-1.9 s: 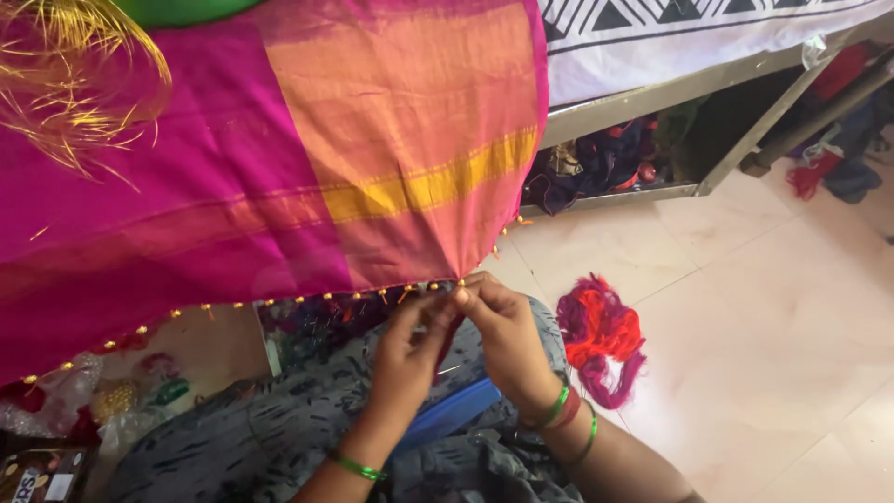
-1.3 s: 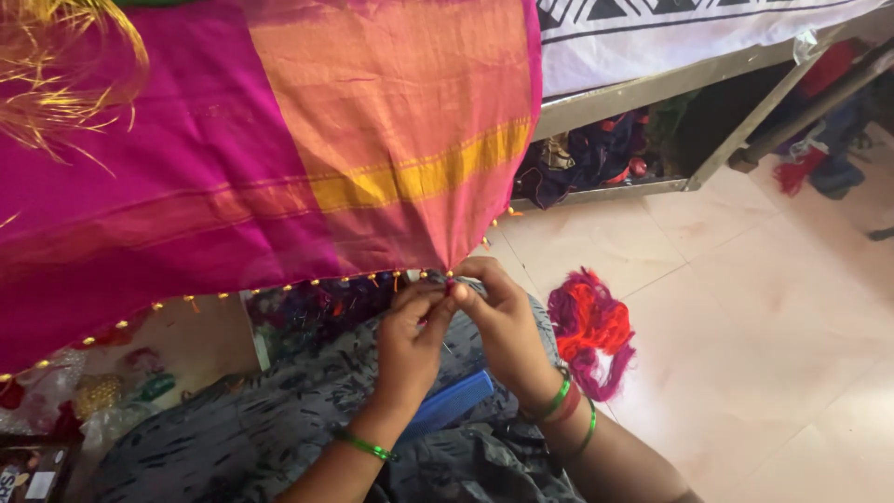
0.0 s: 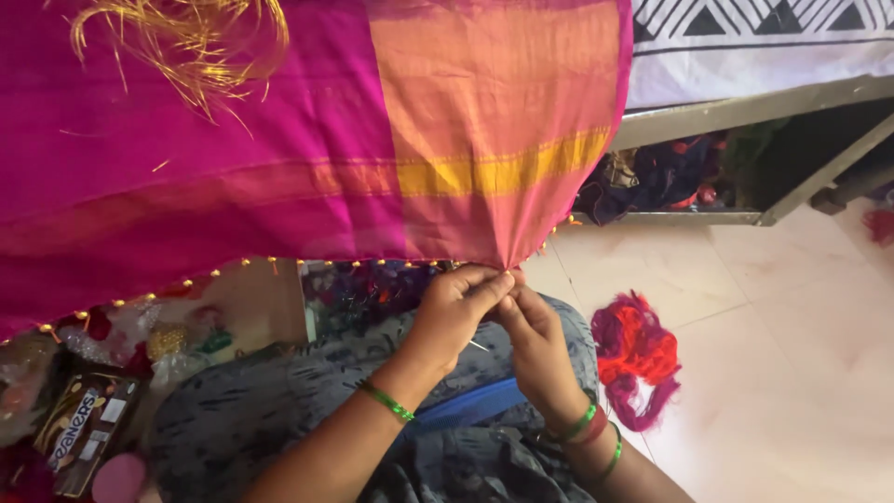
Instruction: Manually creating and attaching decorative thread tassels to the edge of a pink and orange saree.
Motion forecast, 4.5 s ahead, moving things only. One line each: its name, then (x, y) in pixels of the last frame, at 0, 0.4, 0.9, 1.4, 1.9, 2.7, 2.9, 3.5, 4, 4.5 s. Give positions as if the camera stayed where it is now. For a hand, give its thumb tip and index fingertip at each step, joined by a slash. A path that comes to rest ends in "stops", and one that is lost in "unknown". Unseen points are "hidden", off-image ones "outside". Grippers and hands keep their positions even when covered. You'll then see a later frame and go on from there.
blue plastic comb: (468, 407) (468, 407) (444, 424) (518, 335) (546, 293) (560, 288) (569, 333) (570, 333) (555, 337) (484, 401)
magenta thread bundle: (506, 282) (502, 267) (483, 279) (471, 287) (460, 312) (473, 305) (484, 308) (479, 311) (477, 308) (484, 280)
pink and orange saree: (335, 147) (339, 136) (340, 127) (335, 134) (331, 132) (346, 139) (344, 131) (341, 134) (340, 137) (333, 133)
left hand: (504, 281)/(518, 279) (499, 268)/(508, 268) (495, 255)/(506, 267) (491, 261)/(501, 270) (497, 268)/(500, 273) (496, 268)/(502, 277) (493, 268)/(501, 279) (492, 269)/(501, 281) (488, 264)/(497, 278) (481, 291)/(491, 291)
right hand: (502, 296)/(482, 285) (502, 397)/(502, 381) (478, 415)/(461, 396) (545, 336)/(533, 319) (560, 303)/(532, 281) (563, 295)/(529, 286) (558, 322)/(535, 332) (559, 323)/(538, 336) (543, 350)/(528, 348) (509, 293)/(508, 267)

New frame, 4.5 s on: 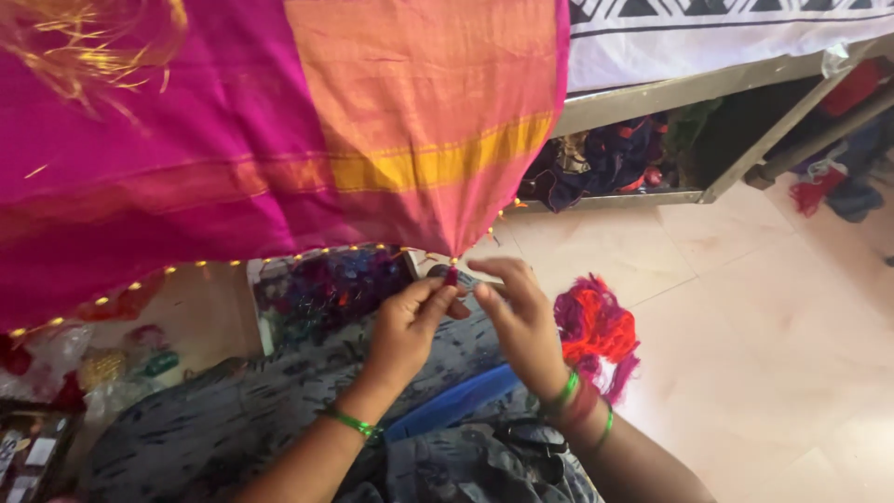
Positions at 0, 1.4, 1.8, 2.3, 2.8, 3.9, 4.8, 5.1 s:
magenta thread bundle: (453, 281) (473, 282) (460, 279) (464, 279) (466, 280) (474, 279) (444, 275) (458, 279)
gold thread strand: hidden hidden hidden hidden hidden (467, 257) (399, 226) (451, 317)
pink and orange saree: (286, 137) (291, 152) (298, 145) (291, 148) (307, 147) (274, 161) (277, 157) (293, 140)
left hand: (451, 292)/(461, 291) (466, 281)/(479, 282) (467, 287)/(463, 278) (463, 272)/(471, 271) (456, 287)/(447, 273) (476, 282)/(479, 283) (457, 279)/(459, 276) (462, 273)/(473, 275)
right hand: (478, 292)/(476, 266) (472, 290)/(450, 285) (469, 277)/(464, 276) (470, 294)/(470, 276) (472, 274)/(461, 291) (497, 226)/(492, 223) (434, 276)/(436, 275) (473, 328)/(473, 325)

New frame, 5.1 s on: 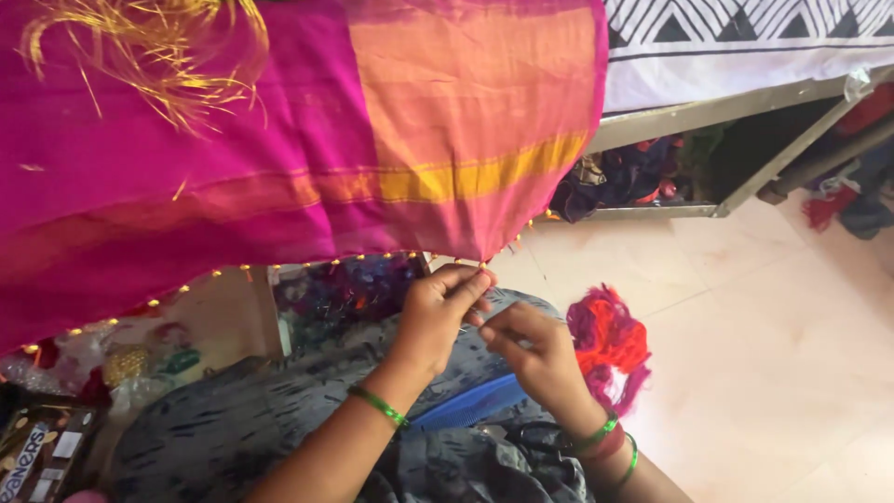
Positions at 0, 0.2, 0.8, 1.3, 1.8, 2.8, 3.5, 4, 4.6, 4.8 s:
magenta thread bundle: (479, 284) (482, 279) (483, 278) (486, 282) (488, 285) (455, 324) (466, 286) (471, 288) (454, 296) (448, 299)
gold thread strand: (472, 321) hidden hidden hidden hidden hidden hidden (481, 280) (471, 279) (467, 279)
left hand: (484, 278)/(493, 280) (476, 274)/(489, 275) (475, 270)/(487, 271) (477, 290)/(490, 287) (484, 276)/(495, 280) (471, 293)/(481, 290) (463, 286)/(463, 277) (467, 297)/(470, 287) (458, 284)/(460, 278) (464, 291)/(462, 287)
right hand: (495, 333)/(494, 330) (542, 326)/(526, 334) (764, 271)/(759, 272) (485, 341)/(459, 291) (511, 348)/(504, 306) (496, 283)/(477, 269) (470, 261)/(463, 255) (505, 295)/(499, 279) (461, 263)/(444, 257) (456, 266)/(453, 254)

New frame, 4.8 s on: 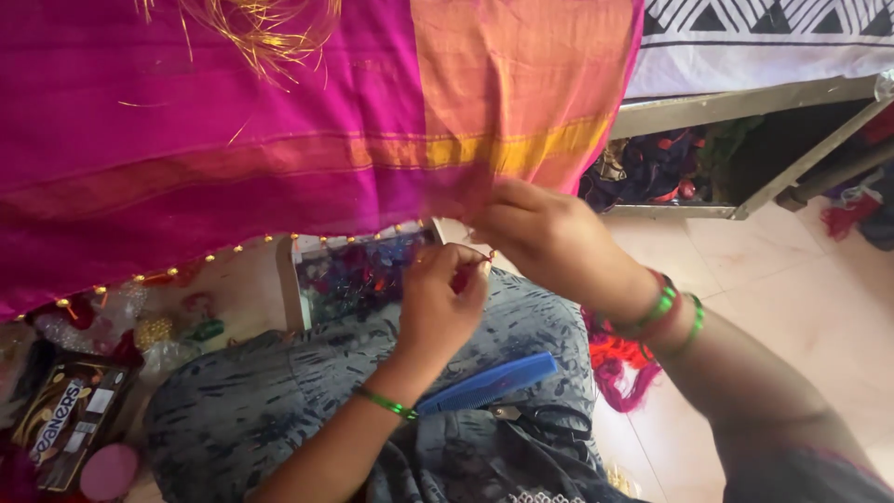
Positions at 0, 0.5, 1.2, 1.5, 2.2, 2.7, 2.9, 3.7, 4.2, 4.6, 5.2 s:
magenta thread bundle: (464, 275) (493, 271) (482, 259) (493, 265) (492, 268) (498, 262) (497, 263) (484, 313) (484, 284) (511, 279) (515, 267)
gold thread strand: (486, 254) (506, 269) (494, 249) (498, 263) (493, 261) (494, 263) (494, 264) (496, 266) (506, 273) stops
pink and orange saree: (342, 126) (350, 123) (339, 119) (353, 124) (353, 126) (362, 121) (360, 118) (350, 125) (348, 125) (358, 131) (366, 131)
left hand: (481, 268)/(478, 264) (491, 277)/(493, 268) (485, 263)/(485, 257) (495, 273)/(486, 266) (484, 267)/(479, 263) (506, 277)/(497, 274) (509, 281)/(504, 275) (493, 277)/(494, 276) (501, 284)/(501, 284) (505, 295)/(508, 288) (504, 283)/(536, 248)
right hand: (479, 238)/(477, 226) (543, 299)/(519, 291) (507, 249)/(500, 241) (507, 262)/(502, 261) (504, 264)/(502, 266) (506, 263)/(505, 261) (510, 265)/(524, 267) (523, 289)/(506, 262) (518, 279)/(521, 269) (535, 254)/(533, 250) (525, 281)/(516, 275)

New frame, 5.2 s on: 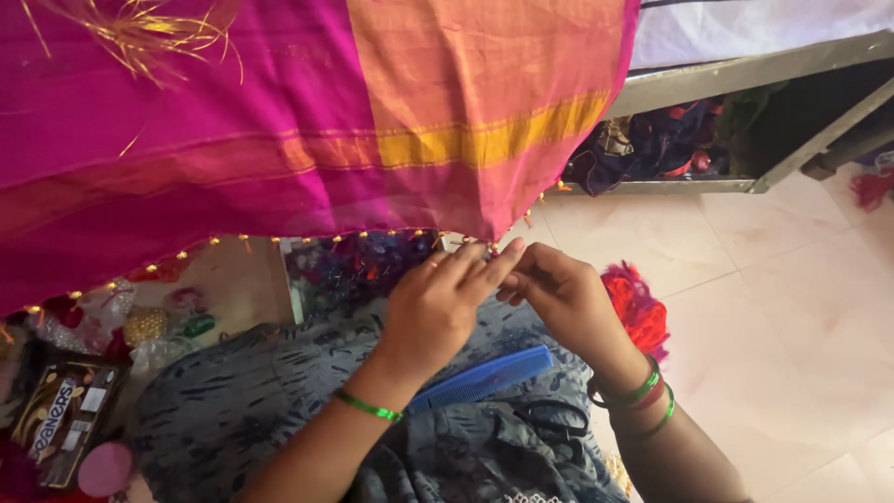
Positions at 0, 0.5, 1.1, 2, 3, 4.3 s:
magenta thread bundle: (493, 265) (468, 295) (487, 273) (468, 297) (487, 277) (483, 260)
gold thread strand: (485, 268) (485, 267) (496, 263) (480, 256) (510, 261) hidden
pink and orange saree: (324, 123) (324, 116) (320, 113) (304, 117) (316, 114) (323, 111)
left hand: (483, 282)/(515, 244) (471, 272)/(466, 263) (480, 266)/(476, 268) (474, 267)/(473, 268) (482, 259)/(472, 265) (484, 282)/(482, 280)
right hand: (509, 278)/(501, 271) (511, 278)/(507, 268) (522, 269)/(515, 260) (491, 269)/(489, 258) (540, 263)/(543, 259) (575, 461)/(569, 438)

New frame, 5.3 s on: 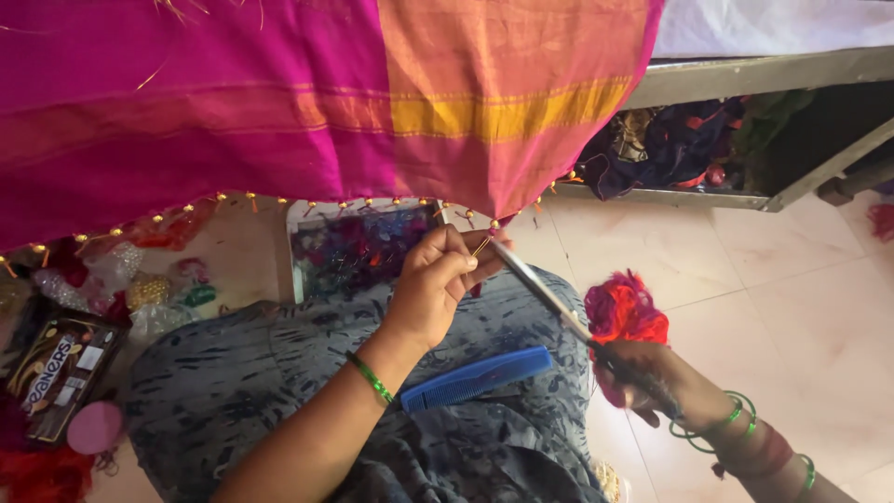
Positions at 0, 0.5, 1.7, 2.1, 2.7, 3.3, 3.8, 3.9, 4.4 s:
black-handled scissors: (587, 338) (643, 314) (547, 251) (518, 390) (478, 382) stops
magenta thread bundle: (482, 265) (462, 240) (487, 235) (429, 314) (391, 312) (374, 272) (391, 275) (388, 269) (463, 255)
left hand: (468, 258)/(464, 260) (479, 206)/(476, 194) (481, 235)/(492, 241) (431, 310)/(445, 319) (344, 325)/(365, 330) (299, 252)/(317, 250) (408, 285)/(394, 235) (396, 279)/(408, 242) (401, 311)/(403, 259)
right hand: (618, 401)/(609, 387) (647, 368)/(663, 346) (584, 304)/(612, 288) (573, 428)/(556, 392) (430, 293)/(413, 286) (450, 271)/(436, 252) (402, 274)/(400, 271) (387, 284)/(388, 273) (479, 267)/(475, 254)

